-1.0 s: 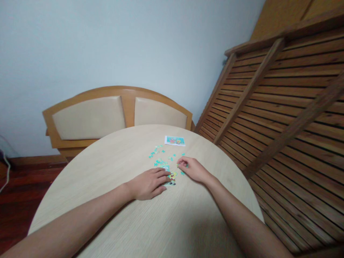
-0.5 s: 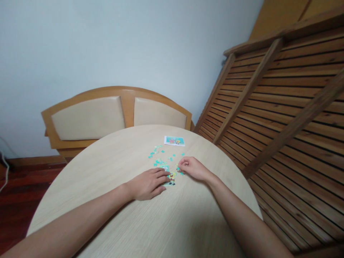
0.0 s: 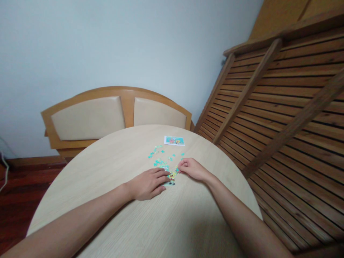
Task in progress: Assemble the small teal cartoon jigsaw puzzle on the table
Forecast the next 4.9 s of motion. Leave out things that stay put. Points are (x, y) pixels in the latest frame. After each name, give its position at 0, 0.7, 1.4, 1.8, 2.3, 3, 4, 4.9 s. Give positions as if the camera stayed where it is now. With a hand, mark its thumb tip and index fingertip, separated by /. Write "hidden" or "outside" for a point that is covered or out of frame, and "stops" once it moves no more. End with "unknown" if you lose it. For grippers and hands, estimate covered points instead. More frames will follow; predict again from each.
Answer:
right hand: (178, 169)/(178, 170) (179, 178)/(178, 179) (180, 178)/(179, 179) (179, 178)/(179, 179) (186, 167)/(185, 168) (185, 174)/(182, 172) (179, 177)/(178, 176) (181, 179)/(179, 179)

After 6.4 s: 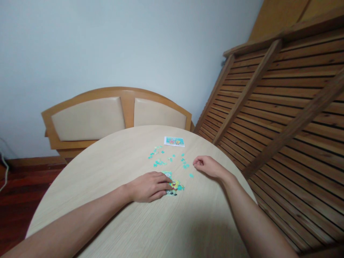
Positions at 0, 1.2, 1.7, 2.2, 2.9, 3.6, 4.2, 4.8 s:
partly assembled cartoon jigsaw puzzle: (172, 186) hidden (172, 186) (170, 177) stops
small pale teal puzzle piece: (195, 163) (195, 163) (197, 164) (185, 166) (178, 178) (177, 178) (178, 174) (177, 174)
right hand: (195, 167)/(193, 167) (200, 160)/(198, 160) (198, 165)/(198, 164) (185, 167)/(185, 166) (176, 181)/(180, 178) (177, 179)/(175, 179) (177, 176)/(174, 176) (178, 177)/(174, 167)

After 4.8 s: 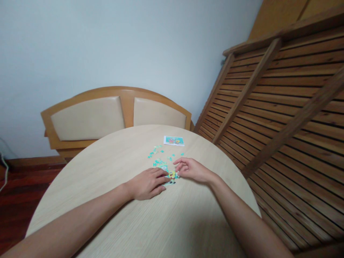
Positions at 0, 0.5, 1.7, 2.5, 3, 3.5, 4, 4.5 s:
partly assembled cartoon jigsaw puzzle: (169, 176) (169, 176) (169, 176) (169, 176) (164, 181) (164, 181) (163, 184) (177, 189)
small pale teal puzzle piece: (177, 173) (167, 175) (157, 183) (157, 184) (155, 186) hidden hidden hidden
small teal puzzle piece: (149, 157) (149, 157) (149, 157) (149, 157) (149, 159) (149, 160) (151, 164) (150, 163)
left hand: (165, 188)/(173, 182) (165, 176)/(166, 177) (155, 180)/(153, 183) (154, 182)/(154, 185) (148, 163)/(150, 159) (148, 163)/(150, 159) (148, 167)/(152, 165) (146, 167)/(152, 165)
right hand: (177, 176)/(174, 166) (167, 179)/(165, 166) (164, 188)/(160, 181) (164, 187)/(160, 181) (164, 189)/(159, 182) (164, 190)/(158, 184) (165, 199)/(158, 175) (182, 207)/(171, 178)

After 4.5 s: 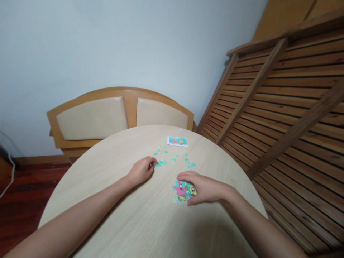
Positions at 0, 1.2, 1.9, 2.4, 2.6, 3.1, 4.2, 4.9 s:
partly assembled cartoon jigsaw puzzle: (184, 191) (168, 188) (169, 190) (173, 192) (175, 192) (176, 189) (177, 187) (173, 176)
small teal puzzle piece: (155, 163) (162, 163) (170, 171) (175, 174) (181, 181) (183, 188) hidden hidden
left hand: (151, 168)/(156, 165) (162, 161)/(163, 163) (171, 173)/(170, 173) (171, 187)/(173, 185) (172, 209)/(182, 208) (171, 211)/(182, 207) (173, 203)/(182, 193) (172, 184)/(176, 182)
right hand: (188, 208)/(176, 179) (167, 197)/(164, 179) (171, 171)/(170, 172) (175, 173)/(174, 171) (180, 178)/(178, 177) (188, 187)/(181, 187) (198, 167)/(196, 168) (195, 166)/(193, 164)

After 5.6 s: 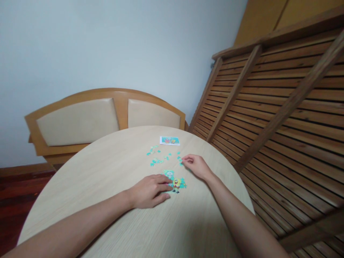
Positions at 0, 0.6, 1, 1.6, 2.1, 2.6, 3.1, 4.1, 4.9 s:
small teal puzzle piece: (182, 163) (178, 165) (177, 168) (177, 176) (176, 176) (177, 176) (177, 177) hidden hidden
left hand: (169, 197)/(176, 191) (169, 197)/(177, 192) (169, 197)/(177, 192) (169, 197)/(177, 191) (169, 197)/(177, 191) (169, 197)/(177, 192) (169, 198)/(177, 192) (169, 198)/(177, 192) (159, 183)/(164, 182)
right hand: (182, 161)/(181, 161) (177, 165)/(176, 163) (176, 168)/(177, 168) (175, 175)/(176, 174) (177, 176)/(175, 176) (178, 173)/(176, 174) (187, 160)/(184, 159) (177, 168)/(171, 167) (176, 169)/(176, 168)

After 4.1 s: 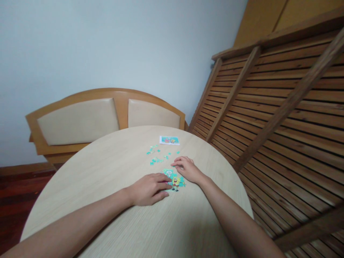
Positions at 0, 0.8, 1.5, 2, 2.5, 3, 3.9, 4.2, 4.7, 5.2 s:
partly assembled cartoon jigsaw puzzle: (172, 180) (170, 181) (165, 182) stops
left hand: (168, 196)/(176, 190) (159, 182)/(164, 180) (156, 174)/(160, 174) (160, 174)/(162, 174) (162, 175)/(161, 177) (157, 179)/(157, 180) (155, 180)/(156, 183) (155, 180)/(156, 182) (155, 180)/(155, 181) (154, 168)/(153, 169)
right hand: (176, 167)/(171, 166) (175, 168)/(175, 167) (176, 169)/(176, 167) (169, 172)/(168, 169) (161, 175)/(159, 166) (160, 178)/(156, 169) (161, 184)/(159, 179) (161, 184)/(159, 180) stops

